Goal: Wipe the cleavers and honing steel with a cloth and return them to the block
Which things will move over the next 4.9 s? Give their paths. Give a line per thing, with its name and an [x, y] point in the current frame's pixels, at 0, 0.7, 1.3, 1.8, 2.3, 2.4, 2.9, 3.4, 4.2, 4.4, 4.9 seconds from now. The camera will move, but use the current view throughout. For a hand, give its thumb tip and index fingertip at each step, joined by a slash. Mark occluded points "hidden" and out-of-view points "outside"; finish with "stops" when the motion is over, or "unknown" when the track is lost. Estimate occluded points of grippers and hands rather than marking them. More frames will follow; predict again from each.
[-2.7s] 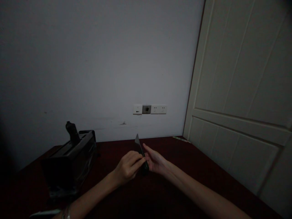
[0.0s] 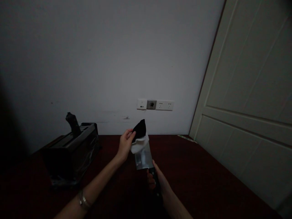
steel cleaver with black handle: [145, 163] [147, 162] [147, 154] [144, 163] [144, 166] [142, 169] [143, 169] [145, 167] [141, 171] [146, 164] [147, 163]
black and white cloth: [139, 136] [148, 150] [153, 152] [145, 145] [147, 145] [144, 143] [145, 147] [148, 152] [146, 149] [151, 152] [151, 152]
left hand: [136, 134]/[135, 132] [144, 154]/[151, 148] [159, 168]/[158, 146] [155, 161]/[152, 139] [156, 159]/[153, 138] [153, 154]/[150, 135] [153, 155]/[151, 136] [156, 159]/[153, 139] [152, 152]/[149, 135] [157, 157]/[154, 139] [159, 159]/[154, 139]
right hand: [152, 160]/[149, 172] [154, 160]/[149, 170] [154, 159]/[152, 175] [151, 162]/[145, 180] [149, 165]/[144, 180] [149, 165]/[144, 183] [151, 165]/[145, 179] [152, 165]/[146, 182] [148, 174]/[144, 176] [154, 169]/[147, 175] [156, 170]/[148, 176]

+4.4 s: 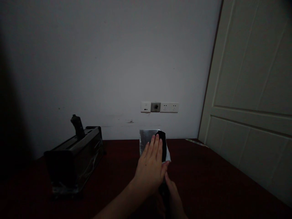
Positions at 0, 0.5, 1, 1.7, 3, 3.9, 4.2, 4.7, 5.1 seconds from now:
steel cleaver with black handle: [154, 169] [155, 168] [154, 167] [157, 173] [157, 174] [162, 161] [157, 168] [156, 168] [158, 165]
black and white cloth: [160, 150] [161, 149] [150, 149] [143, 139] [145, 141] [145, 141] [139, 135] [144, 141] [149, 148]
left hand: [167, 160]/[161, 139] [168, 162]/[162, 139] [160, 161]/[161, 139] [167, 161]/[160, 134] [168, 162]/[164, 136] [166, 161]/[158, 134] [160, 152]/[151, 128] [168, 163]/[159, 135] [175, 174]/[166, 142]
right hand: [163, 174]/[156, 182] [165, 175]/[157, 183] [164, 173]/[159, 180] [157, 188]/[159, 179] [164, 173]/[158, 189] [170, 171]/[163, 185] [168, 172]/[160, 184] [166, 174]/[159, 190] [168, 175]/[162, 182]

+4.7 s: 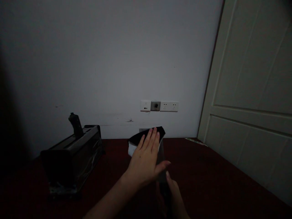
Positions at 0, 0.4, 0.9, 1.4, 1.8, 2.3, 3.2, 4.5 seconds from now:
steel cleaver with black handle: [156, 168] [159, 165] stops
black and white cloth: [144, 141] [150, 147] [147, 146] [149, 146] [151, 150] [153, 148] [157, 152] [157, 156]
left hand: [169, 163]/[160, 134] [176, 174]/[167, 142] [170, 169]/[165, 141] [168, 169]/[163, 142] [162, 163]/[171, 151] [153, 160]/[161, 165] [163, 160]/[166, 141] [164, 168]/[169, 149]
right hand: [167, 174]/[159, 190] [169, 174]/[162, 182] [168, 166]/[162, 185] [168, 165]/[162, 185] [167, 166]/[160, 183] [170, 165]/[160, 182] [169, 168]/[161, 189] [169, 168]/[165, 189]

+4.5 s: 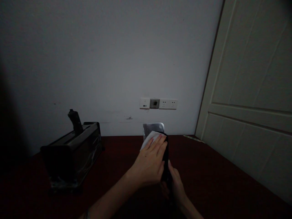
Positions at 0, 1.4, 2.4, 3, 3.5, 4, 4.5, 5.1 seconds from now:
steel cleaver with black handle: [158, 158] [158, 160] [160, 156] [161, 155] [159, 159] [153, 163] [162, 155] [162, 154]
black and white cloth: [156, 150] [150, 145] [158, 153] [155, 152] [150, 146] [146, 142] [157, 156] [159, 158]
left hand: [162, 161]/[168, 143] [157, 152]/[159, 134] [165, 161]/[167, 143] [162, 159]/[164, 141] [157, 152]/[158, 135] [153, 148]/[153, 131] [163, 163]/[169, 147] [166, 168]/[172, 151]
right hand: [167, 161]/[163, 181] [166, 161]/[161, 182] [170, 158]/[166, 178] [170, 158]/[167, 180] [167, 160]/[161, 180] [163, 162]/[157, 181] [172, 157]/[169, 178] [173, 156]/[170, 176]

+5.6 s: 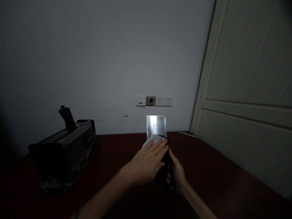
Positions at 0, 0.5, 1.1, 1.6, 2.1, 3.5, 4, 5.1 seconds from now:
steel cleaver with black handle: [159, 147] [160, 147] [161, 146] [159, 147] [156, 149] [155, 150] [155, 149] [153, 150]
black and white cloth: [156, 155] [155, 151] [154, 151] [153, 148] [152, 145] [148, 142] [148, 141] [149, 147]
left hand: [164, 163]/[169, 146] [161, 159]/[168, 143] [159, 158]/[166, 143] [150, 160]/[168, 146] [146, 157]/[167, 151] [156, 150]/[161, 135] [155, 149]/[160, 133] [159, 157]/[162, 140]
right hand: [169, 149]/[165, 169] [169, 148]/[167, 169] [170, 147]/[167, 169] [168, 147]/[165, 171] [165, 148]/[161, 166] [163, 150]/[157, 167] [165, 150]/[158, 167] [164, 150]/[160, 172]

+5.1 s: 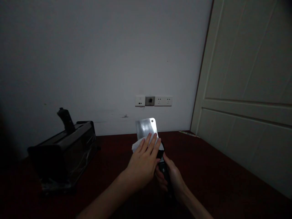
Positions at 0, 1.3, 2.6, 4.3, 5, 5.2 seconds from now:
steel cleaver with black handle: [152, 151] [147, 157] [141, 165] [148, 156] [148, 152] [149, 150]
black and white cloth: [148, 148] [145, 141] [127, 132] [136, 172] stops
left hand: [158, 158]/[162, 141] [154, 151]/[157, 133] [136, 132]/[138, 127] unknown
right hand: [163, 151]/[159, 173] [157, 156]/[153, 178] [151, 161]/[147, 183] [157, 156]/[153, 173] [155, 151]/[150, 165] [155, 152]/[150, 162]

